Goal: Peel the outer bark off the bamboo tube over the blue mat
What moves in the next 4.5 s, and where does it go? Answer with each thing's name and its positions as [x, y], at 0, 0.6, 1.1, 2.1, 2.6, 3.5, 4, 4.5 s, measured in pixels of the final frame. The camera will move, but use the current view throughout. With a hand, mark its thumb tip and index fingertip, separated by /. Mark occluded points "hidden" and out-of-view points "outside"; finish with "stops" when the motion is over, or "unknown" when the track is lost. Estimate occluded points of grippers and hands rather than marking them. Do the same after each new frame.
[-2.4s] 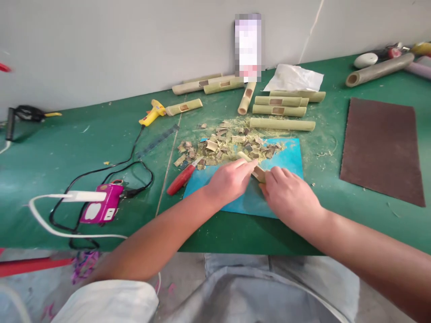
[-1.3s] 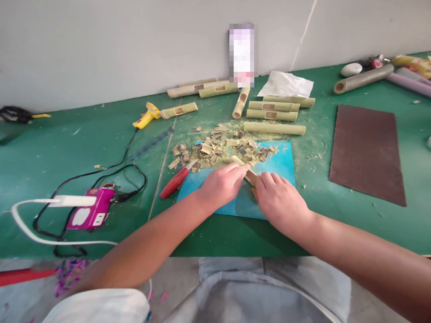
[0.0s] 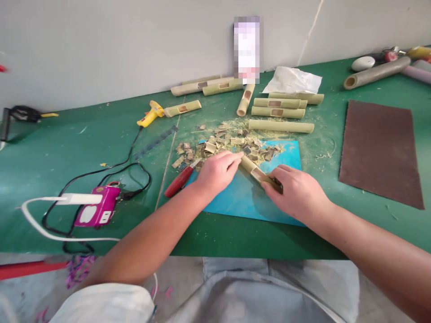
left hand: [244, 164]/[248, 160] [245, 165]/[250, 160] [247, 172]/[253, 165] [249, 176]/[256, 168] stops

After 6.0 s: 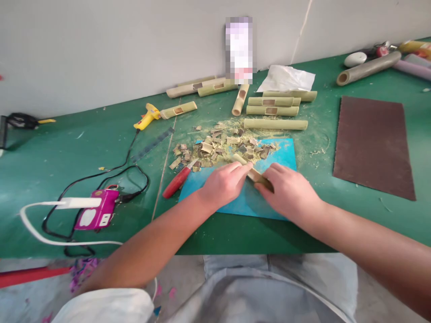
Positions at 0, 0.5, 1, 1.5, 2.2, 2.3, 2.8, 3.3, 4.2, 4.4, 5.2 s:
small brown sandpaper piece: hidden hidden hidden hidden [224, 165] [223, 165] [222, 159] [229, 149] [224, 160] [225, 162] [226, 163]
left hand: [247, 172]/[253, 165] [247, 172]/[253, 165] [247, 172]/[252, 165] [237, 161]/[243, 157] [234, 159]/[239, 156] [233, 159]/[238, 155] [230, 156]/[235, 151] [224, 150]/[230, 147] [233, 158]/[237, 154] stops
right hand: [260, 183]/[267, 187] [260, 184]/[268, 187] [261, 183]/[266, 187] [260, 183]/[268, 182] [263, 177]/[264, 175] [264, 177]/[263, 174] [264, 176]/[264, 173] [264, 175]/[264, 173] [261, 178]/[265, 175] [262, 177]/[266, 175] [260, 180]/[266, 179]

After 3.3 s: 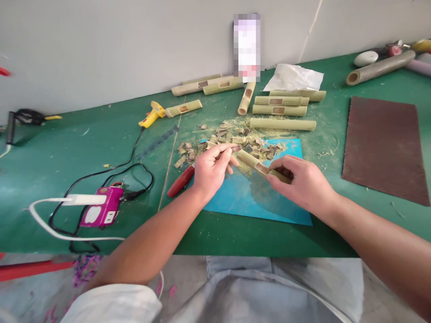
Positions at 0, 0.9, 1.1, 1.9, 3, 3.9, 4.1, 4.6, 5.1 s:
small brown sandpaper piece: [236, 149] [229, 161] [231, 162] [232, 164] hidden hidden hidden hidden hidden
left hand: [231, 150]/[237, 147] [239, 158]/[243, 154] [240, 159]/[244, 155] [241, 160]/[245, 154] [246, 165]/[250, 161] [247, 167]/[251, 162] [248, 168]/[252, 162] stops
right hand: [270, 177]/[271, 174] [268, 179]/[271, 176] [268, 179]/[272, 176] [266, 181]/[273, 180] stops

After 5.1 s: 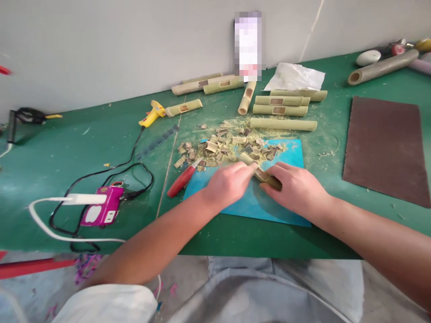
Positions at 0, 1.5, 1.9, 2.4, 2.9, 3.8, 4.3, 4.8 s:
small brown sandpaper piece: hidden [241, 152] [231, 162] [231, 164] [230, 163] [229, 161] [231, 158] [230, 162]
left hand: [250, 170]/[254, 165] [237, 152]/[242, 152] [241, 158]/[244, 155] [242, 160]/[246, 156] [245, 166]/[248, 162] [243, 161]/[246, 162] [242, 160]/[245, 149] [240, 161]/[238, 161]

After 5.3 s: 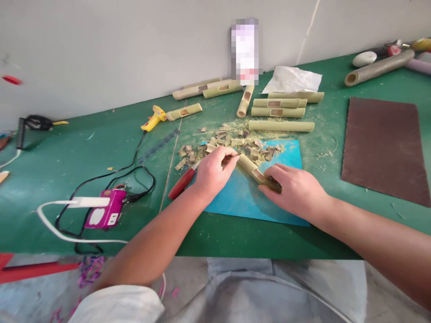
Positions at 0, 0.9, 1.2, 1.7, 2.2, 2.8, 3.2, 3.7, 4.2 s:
small brown sandpaper piece: [228, 160] [238, 167] [239, 166] [231, 164] hidden hidden hidden hidden hidden
left hand: [236, 158]/[235, 157] [246, 165]/[248, 159] [246, 164]/[249, 158] [242, 163]/[246, 158] [246, 168]/[249, 163] stops

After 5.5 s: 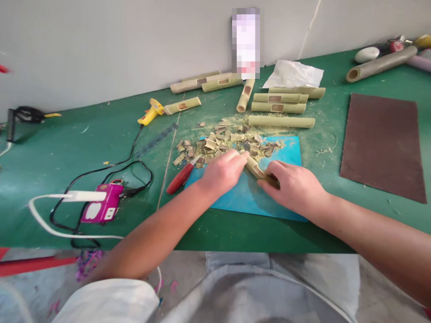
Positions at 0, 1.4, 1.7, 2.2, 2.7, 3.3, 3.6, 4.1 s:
left hand: [247, 167]/[251, 160] [245, 165]/[250, 158] [248, 168]/[252, 160] [247, 166]/[252, 158] [247, 166]/[251, 157] [247, 168]/[251, 160] [242, 162]/[247, 157] [237, 158]/[244, 151]

